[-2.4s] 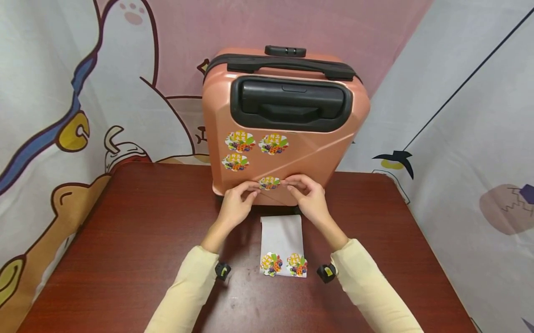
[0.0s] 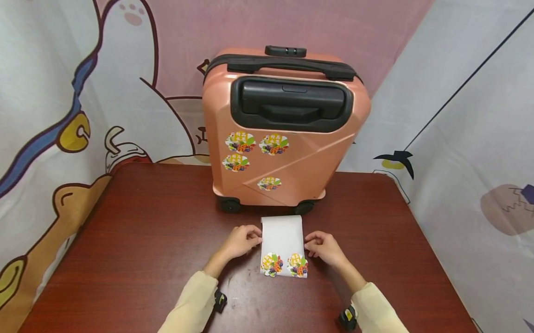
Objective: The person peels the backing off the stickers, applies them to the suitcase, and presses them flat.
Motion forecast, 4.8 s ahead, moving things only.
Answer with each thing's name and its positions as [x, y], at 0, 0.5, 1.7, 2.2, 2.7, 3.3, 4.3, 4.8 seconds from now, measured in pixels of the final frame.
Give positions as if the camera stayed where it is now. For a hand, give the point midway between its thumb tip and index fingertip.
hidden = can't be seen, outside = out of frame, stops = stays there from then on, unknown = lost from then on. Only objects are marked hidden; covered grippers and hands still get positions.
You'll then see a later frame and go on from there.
colorful fruit sticker: [272, 265] [272, 265] [270, 254] [271, 250] [272, 246] [275, 244] stops
colorful fruit sticker: [298, 265] [297, 265] [296, 257] [298, 251] [296, 247] [297, 249] [297, 253] [296, 254]
right hand: [311, 244] [311, 245] [312, 240] [314, 236] [315, 232] [293, 234] [290, 240] [290, 243]

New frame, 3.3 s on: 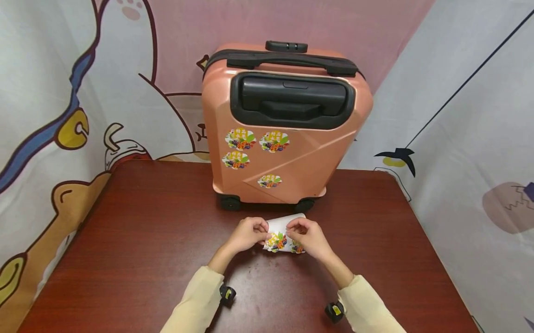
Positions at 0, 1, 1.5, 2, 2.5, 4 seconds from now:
colorful fruit sticker: [275, 242] [276, 242] [277, 244] [281, 246] [293, 238] [286, 222]
left hand: [274, 236] [276, 234] [276, 234] [273, 228] [267, 230] [278, 224]
right hand: [294, 232] [290, 238] [291, 241] [296, 244] [309, 237] [300, 221]

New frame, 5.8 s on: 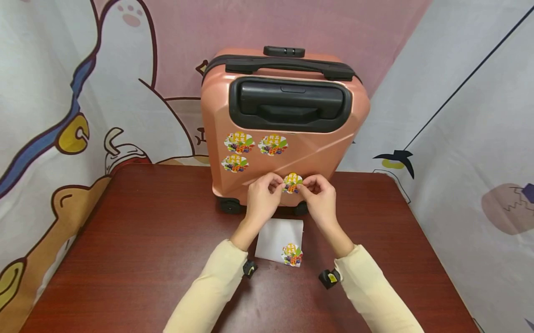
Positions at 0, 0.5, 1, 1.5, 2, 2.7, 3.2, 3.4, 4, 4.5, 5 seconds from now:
right hand: [307, 186] [308, 180] [307, 177] [305, 175] [305, 175] [304, 175] [305, 175] [305, 175] [313, 176] [318, 178] [304, 183]

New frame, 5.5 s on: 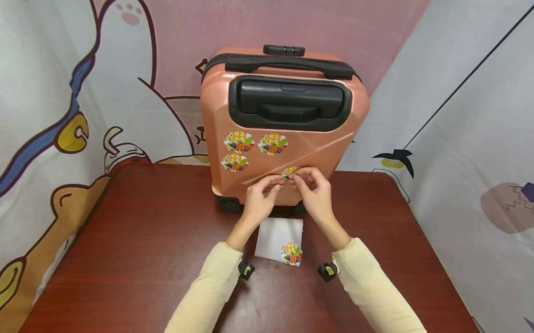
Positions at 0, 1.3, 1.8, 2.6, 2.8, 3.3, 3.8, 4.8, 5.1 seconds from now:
right hand: [301, 175] [301, 170] [301, 182] [299, 176] [302, 184] [303, 173] [305, 177] [310, 179] [314, 172]

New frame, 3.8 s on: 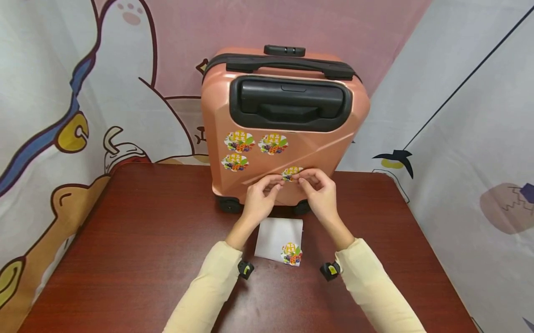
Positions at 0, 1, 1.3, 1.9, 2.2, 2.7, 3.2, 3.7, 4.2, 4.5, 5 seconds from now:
left hand: [288, 182] [288, 183] [289, 182] [289, 183] [289, 183] [288, 184] [287, 190] [277, 205] [266, 223] [263, 231] [264, 238]
right hand: [305, 177] [311, 180] [314, 172] [316, 176] [318, 171] [316, 176] [316, 183] [313, 204] [311, 228] [310, 238] [306, 247]

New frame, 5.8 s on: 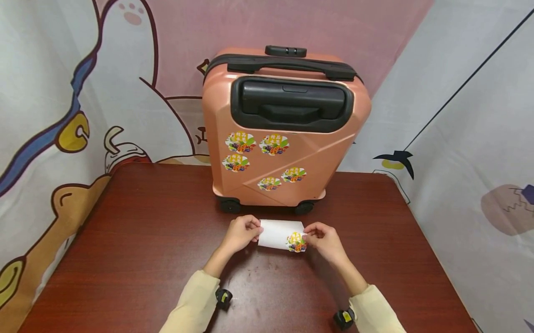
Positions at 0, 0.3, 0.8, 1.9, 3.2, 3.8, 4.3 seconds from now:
colorful fruit sticker: [296, 242] [297, 242] [298, 242] [301, 242] [306, 238] [304, 234] [293, 232]
right hand: [310, 236] [311, 236] [311, 238] [313, 238] [321, 242] [320, 236] [308, 231]

